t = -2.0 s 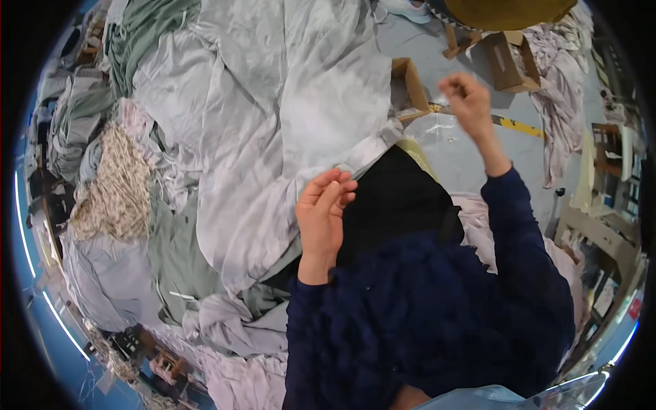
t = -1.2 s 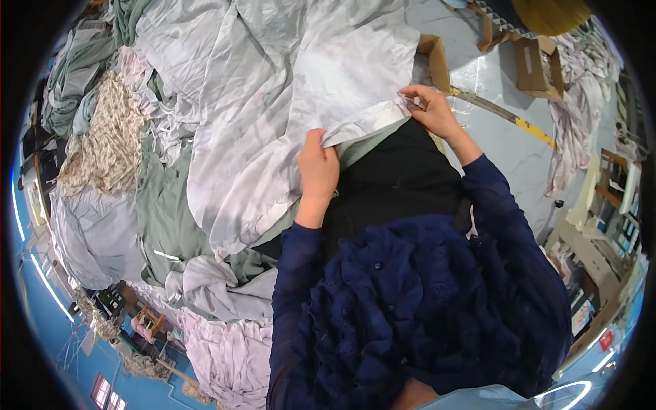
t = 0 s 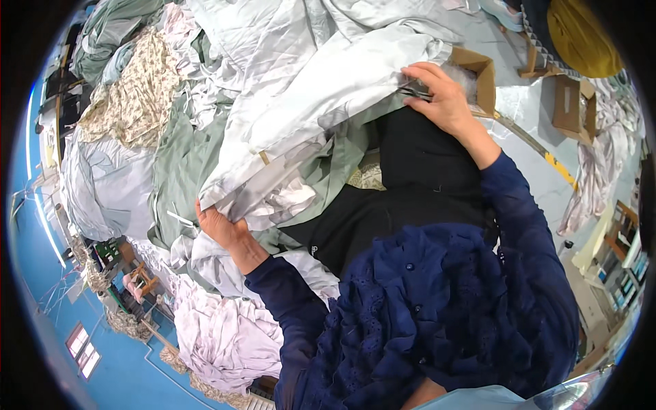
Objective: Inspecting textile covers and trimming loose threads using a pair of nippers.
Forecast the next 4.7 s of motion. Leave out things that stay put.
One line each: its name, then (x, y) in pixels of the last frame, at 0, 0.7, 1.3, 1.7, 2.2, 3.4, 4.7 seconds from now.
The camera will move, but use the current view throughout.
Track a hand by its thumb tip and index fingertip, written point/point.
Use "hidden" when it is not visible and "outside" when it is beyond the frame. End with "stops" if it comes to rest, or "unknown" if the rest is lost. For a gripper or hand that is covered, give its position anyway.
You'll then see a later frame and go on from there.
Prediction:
grey and green duvet cover: (308, 113) (305, 111) (307, 100) (320, 93) (338, 75) (359, 69) (271, 117)
small black thread nippers: (416, 91) (452, 98) (432, 171) (443, 142) (453, 137) hidden (384, 9)
left hand: (205, 194)/(202, 188) (223, 216)/(216, 210) (412, 109)/(418, 115) (399, 124)/(405, 129) (418, 177)/(424, 182) (341, 94)/(342, 93) (145, 372)/(136, 358)
right hand: (412, 96)/(407, 70) (437, 108)/(442, 112) (423, 173)/(427, 173) (433, 148)/(430, 136) (434, 142)/(437, 143) (484, 84)/(476, 57) (371, 13)/outside

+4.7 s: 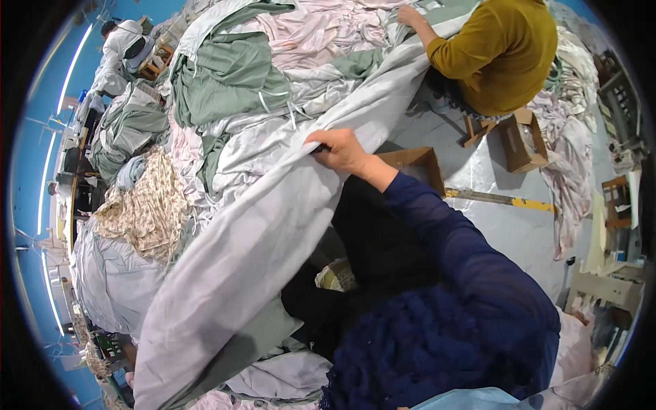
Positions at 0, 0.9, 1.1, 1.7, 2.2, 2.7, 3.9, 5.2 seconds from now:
grey and green duvet cover: (261, 236) (250, 257) (256, 254) (270, 221) (285, 193) (253, 296) (207, 359) (277, 288)
small black thread nippers: (322, 149) (186, 388) (182, 370) (178, 363) (201, 277) (230, 207) (308, 270) (317, 213)
right hand: (315, 154)/(308, 139) (182, 377)/(178, 371) (188, 357)/(182, 352) (187, 355)/(183, 348) (207, 372)/(203, 361) (243, 201)/(220, 199) (310, 276)/(300, 273) (309, 223)/(313, 224)

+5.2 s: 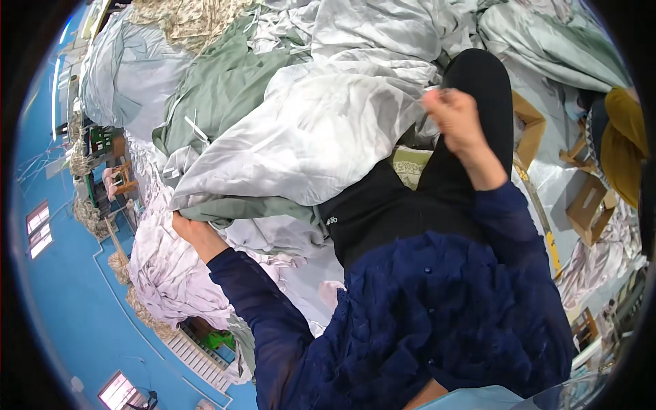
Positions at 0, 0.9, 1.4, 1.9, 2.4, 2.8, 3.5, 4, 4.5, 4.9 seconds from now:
grey and green duvet cover: (318, 133) (267, 163) (301, 145) (315, 137) (324, 124) (331, 115) (324, 118) (337, 113) (326, 118) (332, 112)
small black thread nippers: (441, 94) (354, 192) (423, 56) (367, 109) (436, 30) (435, 13) (471, 7) (442, 33) (335, 119) (401, 77)
left hand: (177, 200)/(180, 186) (152, 198)/(154, 183) (194, 196)/(197, 199) (238, 196)/(241, 198) (236, 202)/(234, 192) (218, 194)/(222, 193) (229, 178)/(229, 174) (271, 188)/(270, 185) (281, 181)/(274, 178) (297, 160)/(287, 149)
right hand: (424, 96)/(426, 101) (370, 181)/(344, 171) (411, 65)/(411, 67) (346, 124)/(347, 93) (424, 46)/(420, 44) (419, 25)/(420, 30) (457, 14)/(455, 12) (434, 38)/(432, 34) (342, 121)/(323, 106) (390, 76)/(379, 70)

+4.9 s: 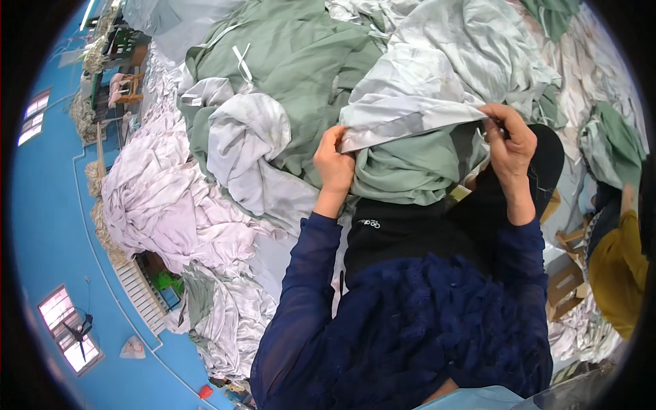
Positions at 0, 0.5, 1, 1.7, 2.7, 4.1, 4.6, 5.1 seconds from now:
grey and green duvet cover: (415, 118) (447, 125) (469, 166) (384, 166) (435, 142) (356, 162) (328, 172) (386, 149)
small black thread nippers: (500, 126) (591, 155) (614, 186) (552, 143) (437, 191) (516, 123) (387, 162) hidden
left hand: (346, 144)/(343, 128) (321, 143)/(324, 131) (315, 161)/(314, 174) (160, 239)/(138, 219) (384, 182)/(386, 172) (125, 226)/(128, 228) (133, 211)/(136, 215) (259, 154)/(253, 137)
right hand: (490, 119)/(485, 109) (578, 149)/(578, 145) (597, 185)/(596, 188) (539, 140)/(527, 137) (428, 192)/(432, 176) (499, 124)/(500, 130) (381, 169)/(372, 147) (540, 155)/(538, 147)

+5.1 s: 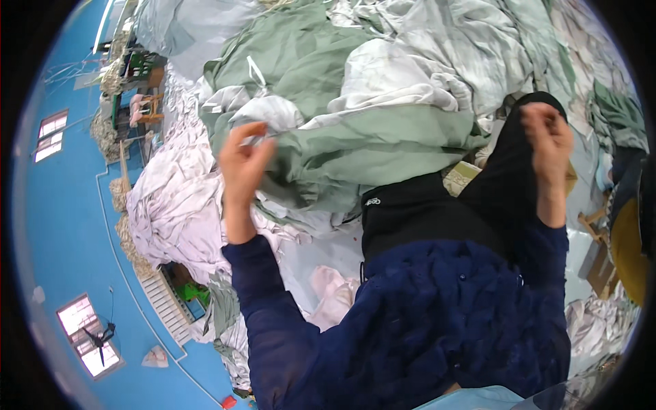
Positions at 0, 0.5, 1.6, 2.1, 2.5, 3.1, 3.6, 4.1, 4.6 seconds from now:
grey and green duvet cover: (384, 128) (421, 109) (413, 117) (413, 109) (422, 110) (427, 107) (416, 115) (370, 132) (363, 127)
small black thread nippers: hidden hidden (441, 139) (554, 169) (551, 154) (595, 194) (481, 113) (453, 95) (488, 79)
left hand: (270, 141)/(264, 127) (389, 113)/(385, 106) (366, 99)/(362, 101) (366, 97)/(362, 100) (362, 97)/(359, 101) (362, 94)/(360, 98) (313, 146)/(312, 138) (203, 187)/(201, 182) (182, 191)/(180, 189)
right hand: (532, 110)/(528, 103) (575, 167)/(581, 155) (436, 146)/(437, 131) (538, 152)/(539, 155) (544, 155)/(556, 145) (591, 190)/(593, 194) (479, 114)/(477, 95) (448, 98)/(445, 86) (474, 85)/(479, 93)

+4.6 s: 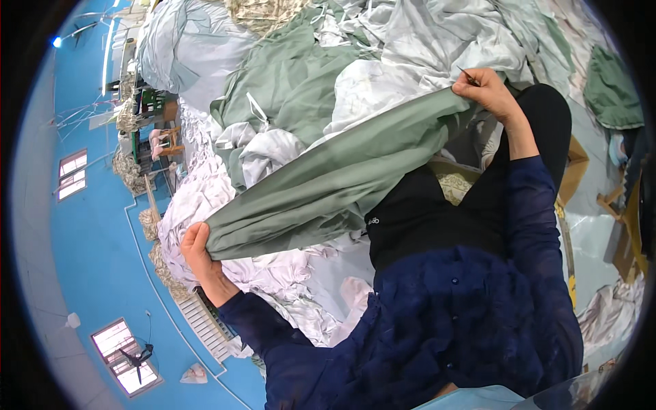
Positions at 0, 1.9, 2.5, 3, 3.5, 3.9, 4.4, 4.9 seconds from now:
grey and green duvet cover: (348, 154) (379, 135) (370, 136) (417, 128) (435, 120) (394, 148) (402, 149) (406, 144)
small black thread nippers: (468, 78) (604, 149) (405, 143) (386, 195) hidden (509, 53) (412, 110) (581, 97)
left hand: (204, 225)/(203, 223) (263, 197)/(264, 198) (258, 205)/(259, 205) (311, 176)/(317, 178) (380, 192)/(352, 140) (381, 241)/(357, 186) (374, 232)/(357, 186) (367, 223)/(359, 187)
right hand: (454, 88)/(462, 94) (598, 139)/(600, 125) (406, 152)/(401, 114) (365, 227)/(351, 175) unknown

